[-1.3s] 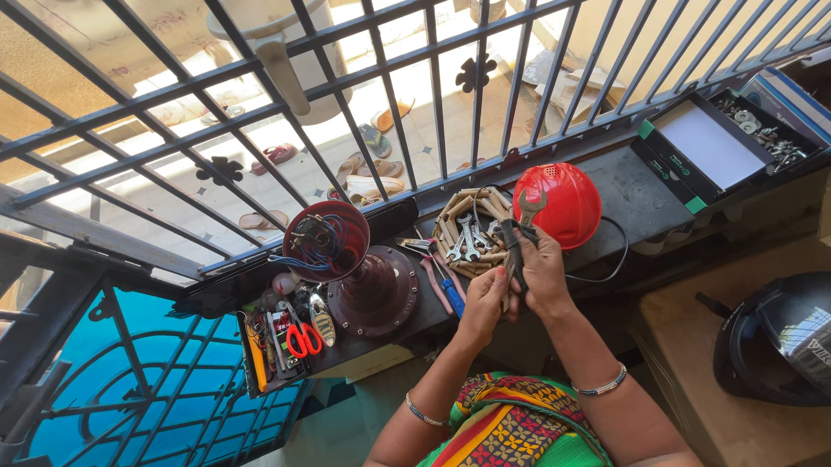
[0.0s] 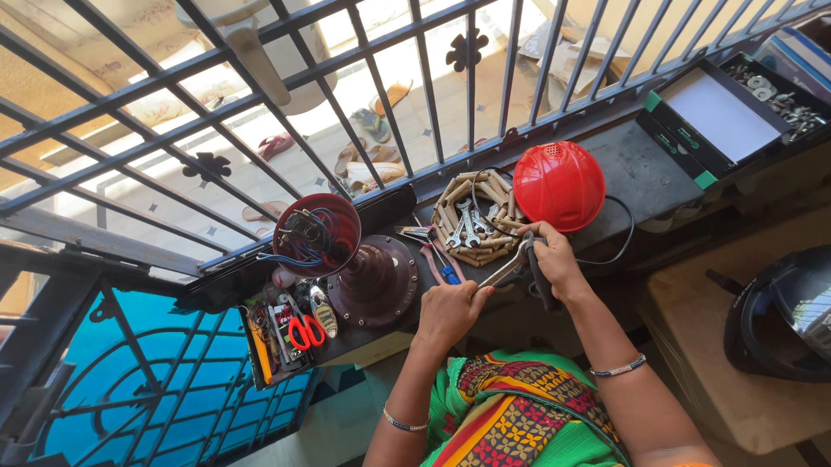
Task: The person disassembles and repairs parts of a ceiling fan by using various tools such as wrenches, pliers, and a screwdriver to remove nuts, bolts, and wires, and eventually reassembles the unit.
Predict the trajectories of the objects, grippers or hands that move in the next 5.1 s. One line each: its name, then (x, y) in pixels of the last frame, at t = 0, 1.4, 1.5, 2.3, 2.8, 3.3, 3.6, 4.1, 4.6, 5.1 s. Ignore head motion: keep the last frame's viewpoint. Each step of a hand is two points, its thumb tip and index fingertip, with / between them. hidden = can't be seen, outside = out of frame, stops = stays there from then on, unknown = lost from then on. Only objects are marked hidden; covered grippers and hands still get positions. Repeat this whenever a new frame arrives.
large steel open-ended wrench: (504, 270) (542, 242) (548, 245) (511, 263) (525, 258) (533, 260) (530, 263) (524, 266) (510, 266) (559, 261)
medium steel open-ended wrench: (465, 226) (465, 226) (465, 226) (467, 249) (518, 248) (525, 252) (523, 255) (517, 258) hidden hidden
slim steel open-ended wrench: hidden hidden hidden hidden (471, 237) (471, 237) (469, 235) (464, 242) (510, 269) (561, 262)
dark grey cloth: (539, 270) (611, 167) stops
left hand: (492, 289)/(471, 301) (488, 253)/(480, 250) (491, 252)/(481, 243) (460, 271)/(460, 264) (502, 269)/(496, 272) (467, 256)/(456, 246) (456, 242)/(453, 249) (451, 250)/(451, 254) (502, 290)/(500, 293) (475, 233)/(469, 231)
right hand: (530, 243)/(516, 231) (539, 227)/(526, 230) (545, 230)/(533, 231) (510, 245)/(489, 250) (521, 245)/(507, 241) (531, 245)/(516, 245) (527, 250)/(512, 249) (523, 258)/(509, 254) (517, 249)/(502, 258) (561, 246)/(552, 248)

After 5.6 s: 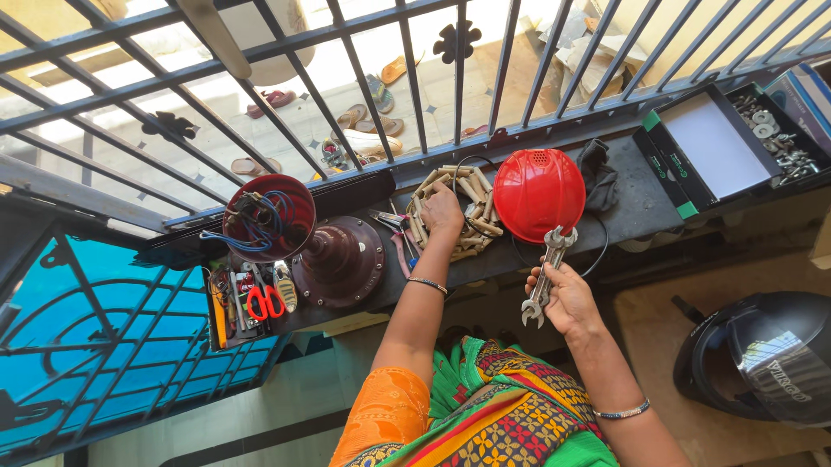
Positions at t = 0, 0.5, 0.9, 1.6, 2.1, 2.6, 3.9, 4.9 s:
large steel open-ended wrench: (547, 276) (509, 273) (488, 263) (530, 276) (572, 277) (727, 221) hidden hidden
bunch of small steel wrenches: (446, 222) (440, 219) (484, 234) (543, 253) (588, 252) (738, 199) hidden hidden
dark grey cloth: (597, 176) (597, 176) (597, 176) (597, 176) (597, 176) (597, 176) (597, 176) (578, 204)
left hand: (447, 197)/(439, 191) (447, 231)/(434, 216) (485, 247)/(476, 217) (540, 259)/(537, 240) (566, 262)/(589, 241) (714, 215)/(739, 192) (631, 160)/(628, 143) (449, 239)/(440, 223)
right hand: (550, 263)/(544, 260) (508, 258)/(505, 256) (491, 247)/(481, 247) (547, 262)/(536, 256) (586, 253)/(571, 249) (737, 204)/(718, 206) outside (578, 202)/(583, 208)

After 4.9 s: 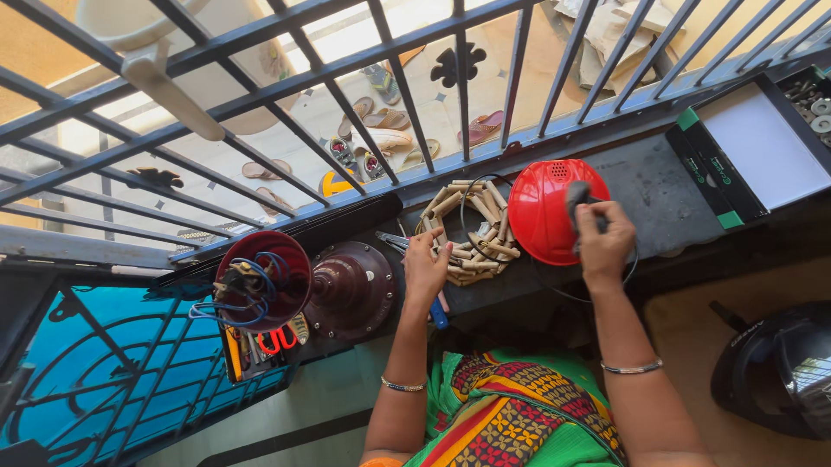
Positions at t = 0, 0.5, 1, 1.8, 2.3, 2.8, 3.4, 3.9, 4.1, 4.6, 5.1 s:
dark grey cloth: (583, 205) (510, 175) (584, 157) (469, 250) (492, 242) (493, 231) (509, 210) (587, 186) (575, 193) (537, 216) (470, 256)
red plastic dome with black cord: (557, 211) (563, 201) (638, 181) (644, 173) stops
woven stick basket: (470, 231) (461, 225) (467, 220) (537, 194) stops
blue-handled screwdriver: (438, 311) (438, 311) (438, 311) hidden hidden hidden (488, 276) (484, 254) (479, 236) (481, 253) (459, 259)
pink-handled pliers: (414, 253) (414, 253) (414, 253) (414, 273) hidden hidden (490, 251) (476, 228) stops
small silver and pink stapler: (393, 243) (393, 243) (393, 243) (397, 230) (393, 232) (446, 204) (466, 181) (536, 201) stops
left hand: (449, 246)/(440, 229) (463, 243)/(427, 216) (490, 236)/(436, 234) (445, 240)/(422, 228) (426, 255)/(404, 225) (480, 231)/(465, 205) (484, 206)/(476, 194) (544, 221)/(535, 204) (503, 254)/(483, 227) (485, 281)/(475, 268) (464, 260)/(459, 243)
right hand: (582, 206)/(587, 212) (496, 209)/(492, 196) (570, 182)/(569, 177) (470, 245)/(462, 242) (494, 238)/(486, 232) (496, 239)/(486, 230) (510, 213)/(505, 203) (603, 165)/(589, 161) (588, 171)/(570, 166) (548, 194)/(532, 189) (467, 254)/(460, 242)

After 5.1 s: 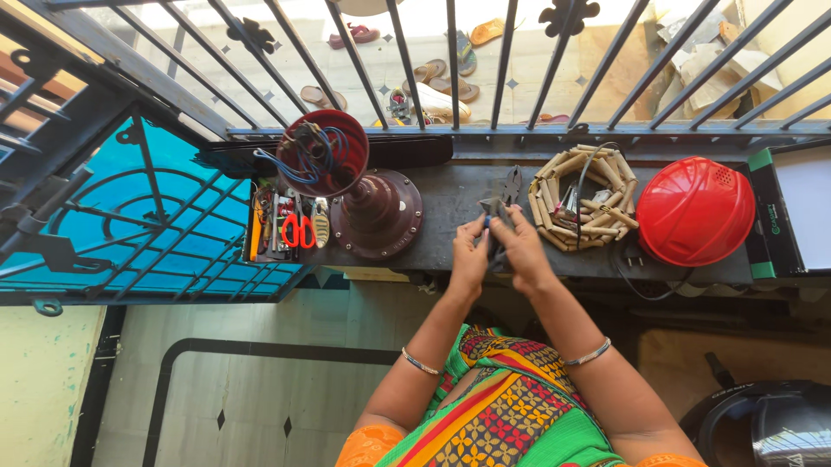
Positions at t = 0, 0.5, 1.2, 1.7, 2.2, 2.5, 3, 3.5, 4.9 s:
dark grey cloth: (497, 227) (479, 228) (426, 245) (505, 204) (680, 184) (729, 216) (746, 236) (640, 200) (621, 223)
blue-handled screwdriver: (486, 226) (493, 207) (429, 226) (480, 240) (497, 249) (587, 220) (633, 186) stops
pink-handled pliers: (512, 192) (512, 192) (512, 192) (512, 192) (512, 192) (512, 192) (512, 192) (507, 208) (582, 253)
left hand: (489, 229)/(490, 213) (466, 248)/(457, 232) (417, 248)/(430, 259) (472, 261)/(463, 250) (486, 270)/(489, 269) (564, 256)/(573, 222) (596, 230)/(612, 204) (525, 257)/(501, 214) (545, 291)/(578, 265)
right hand: (495, 222)/(492, 210) (484, 213)/(477, 220) (423, 241)/(421, 231) (513, 181)/(505, 183) (720, 166)/(712, 162) (776, 205)/(762, 202) (788, 222)/(780, 217) (660, 181)/(658, 177) (644, 184)/(629, 186)

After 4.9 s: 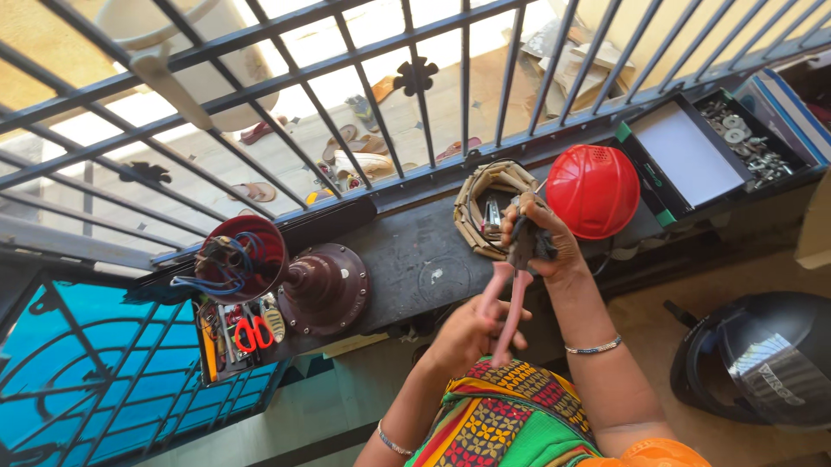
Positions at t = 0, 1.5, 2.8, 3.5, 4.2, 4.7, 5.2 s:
dark grey cloth: (532, 240) (545, 239) (579, 273) (638, 323) (765, 430) (627, 382) (613, 394)
pink-handled pliers: (513, 276) (527, 271) (532, 292) (570, 325) (674, 429) (596, 356) (584, 358)
left hand: (493, 324)/(512, 289) (512, 295)/(524, 294) (514, 313)/(523, 317) (558, 314)/(565, 343) (668, 423)/(668, 446) (585, 353)/(602, 376) (565, 348)/(565, 340)
right hand: (535, 202)/(525, 207) (564, 213)/(548, 233) (576, 260)/(575, 254) (642, 300)/(627, 302) (764, 405)/(757, 408) (611, 375)/(602, 365) (624, 403)/(607, 359)

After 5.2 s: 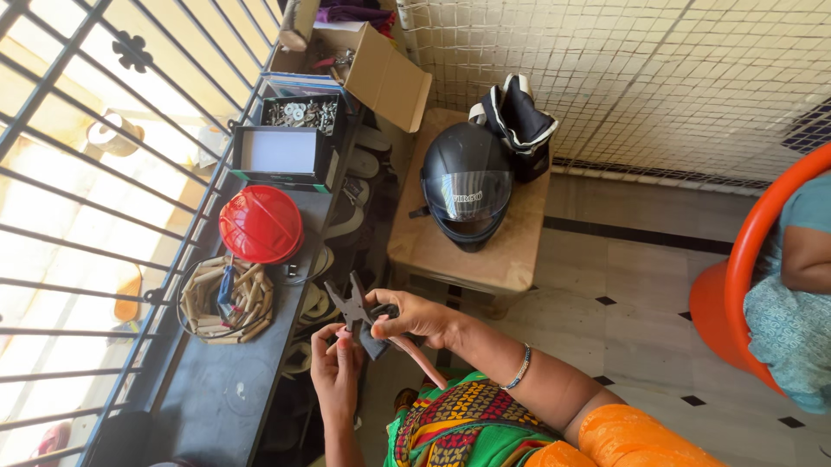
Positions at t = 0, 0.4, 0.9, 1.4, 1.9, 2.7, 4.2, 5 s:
dark grey cloth: (377, 330) (389, 324) (372, 362) (313, 368) (302, 378) (274, 322) outside hidden
pink-handled pliers: (365, 323) (356, 335) (334, 360) (304, 405) (288, 425) (202, 287) (183, 329) (183, 329)
left hand: (343, 337)/(343, 330) (339, 355)/(344, 348) (328, 381)/(333, 377) (307, 423)/(312, 418) (292, 433)/(296, 427) (222, 305)/(210, 297) outside outside
right hand: (375, 330)/(360, 313) (381, 287)/(356, 310) (355, 332)/(336, 339) (310, 360)/(297, 345) (299, 346)/(291, 354) (241, 308)/(236, 318) outside outside

